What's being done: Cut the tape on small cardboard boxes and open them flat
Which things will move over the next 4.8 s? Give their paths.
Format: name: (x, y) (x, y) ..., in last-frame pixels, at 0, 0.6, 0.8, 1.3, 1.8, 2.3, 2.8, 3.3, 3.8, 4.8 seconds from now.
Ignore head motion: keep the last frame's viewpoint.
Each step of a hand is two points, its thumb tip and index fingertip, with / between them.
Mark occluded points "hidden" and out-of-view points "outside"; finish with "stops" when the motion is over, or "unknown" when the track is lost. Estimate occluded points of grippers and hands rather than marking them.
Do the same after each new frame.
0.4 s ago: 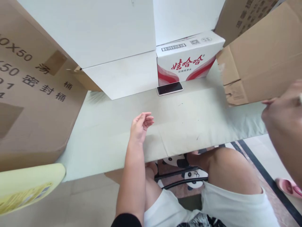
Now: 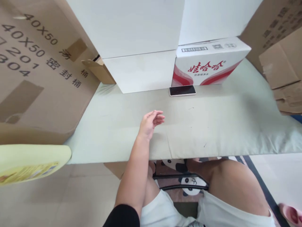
white utility knife: hidden (235, 93) (186, 125) (185, 126) (185, 125) (185, 122) (219, 118) (193, 126) (206, 118) (198, 118)
small taped cardboard box with torn flap: (101, 71) (101, 71) (101, 71) (101, 71) (103, 74) (119, 101) (178, 106) (172, 110) (174, 105) (170, 106)
left hand: (159, 108)/(161, 113) (152, 110)/(157, 114) (145, 115)/(152, 115) (105, 80)/(104, 78) (98, 74)/(100, 72) (111, 112)/(120, 112) (178, 124)/(181, 111) (180, 135)/(171, 106) (159, 117)/(160, 104) (142, 100)/(131, 89)

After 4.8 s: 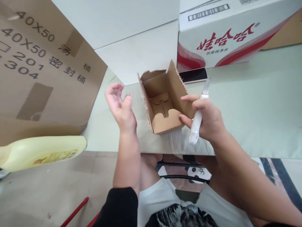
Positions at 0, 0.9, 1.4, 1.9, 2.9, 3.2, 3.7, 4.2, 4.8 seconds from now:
white utility knife: (199, 116) (193, 129) (200, 111) (192, 120) (207, 123) (211, 121) (202, 121) (219, 107) (233, 106)
small taped cardboard box with torn flap: (165, 101) (160, 112) (156, 108) (146, 96) (161, 103) (181, 106) (177, 116) (184, 116) (183, 115)
left hand: (131, 96)/(119, 84) (146, 105)/(143, 91) (137, 104)/(143, 98) (111, 103)/(122, 88) (138, 98)/(154, 96) unknown
right hand: (180, 116)/(191, 115) (173, 136)/(183, 122) (182, 106)/(192, 105) (174, 120)/(182, 109) (185, 122)/(197, 110) (187, 120)/(198, 109) (182, 116)/(192, 109) (225, 88)/(209, 100) (192, 107)/(196, 113)

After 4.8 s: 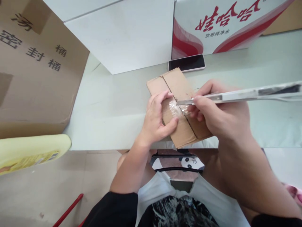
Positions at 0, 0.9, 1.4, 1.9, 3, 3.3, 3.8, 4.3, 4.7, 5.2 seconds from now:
white utility knife: (241, 96) (235, 110) (235, 109) (236, 110) (240, 107) (240, 108) (240, 108) (241, 106) (243, 98) (249, 100)
right hand: (190, 99)/(196, 105) (188, 105)/(184, 106) (188, 105)/(184, 107) (190, 105)/(186, 109) (192, 111)/(193, 116) (194, 112)/(195, 116) (197, 113)/(198, 119) (192, 116)/(195, 122) (195, 117)/(201, 125) (204, 113)/(214, 122)

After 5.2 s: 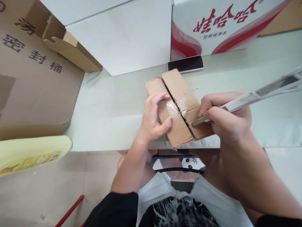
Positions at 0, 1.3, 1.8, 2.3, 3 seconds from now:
white utility knife: (245, 100) (199, 104) (206, 111) (197, 105) (206, 103)
small taped cardboard box with torn flap: (178, 108) (149, 97) (157, 97) (156, 93) (159, 90)
right hand: (203, 113)/(212, 122) (182, 99)/(188, 97) (180, 115)/(191, 97) (176, 111)/(194, 95) (188, 97)/(206, 91)

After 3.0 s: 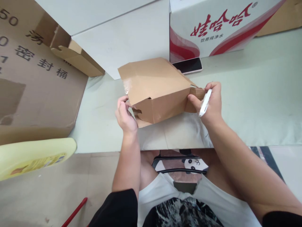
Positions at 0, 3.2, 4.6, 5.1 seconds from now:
white utility knife: (205, 103) (228, 97) (225, 96) (231, 114)
small taped cardboard box with torn flap: (159, 92) (170, 122) (171, 117) (192, 131)
right hand: (188, 98)/(204, 92) (200, 91)/(209, 88) (201, 92)/(204, 89) (200, 122)/(202, 97)

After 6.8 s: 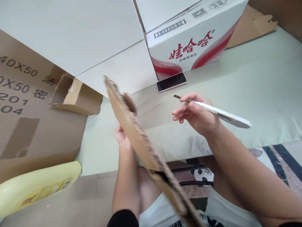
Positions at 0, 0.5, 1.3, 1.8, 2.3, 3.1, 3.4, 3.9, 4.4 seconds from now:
white utility knife: (217, 112) (213, 113) (211, 109) (267, 115) outside (243, 32) (129, 102) (67, 111) (105, 128)
small taped cardboard box with torn flap: (155, 124) (143, 114) (150, 106) (200, 31) outside (218, 50) (158, 90) hidden hidden
small open brown cardboard box: (75, 96) (75, 96) (75, 96) (75, 96) (75, 96) (75, 96) (75, 96) (80, 101) (98, 113)
right hand: (186, 102)/(178, 102) (191, 107)/(178, 103) (179, 105)/(178, 100) (222, 86)/(230, 88) outside (213, 45)/(213, 39) (118, 103)/(117, 101) (67, 111)/(63, 109) (93, 123)/(96, 121)

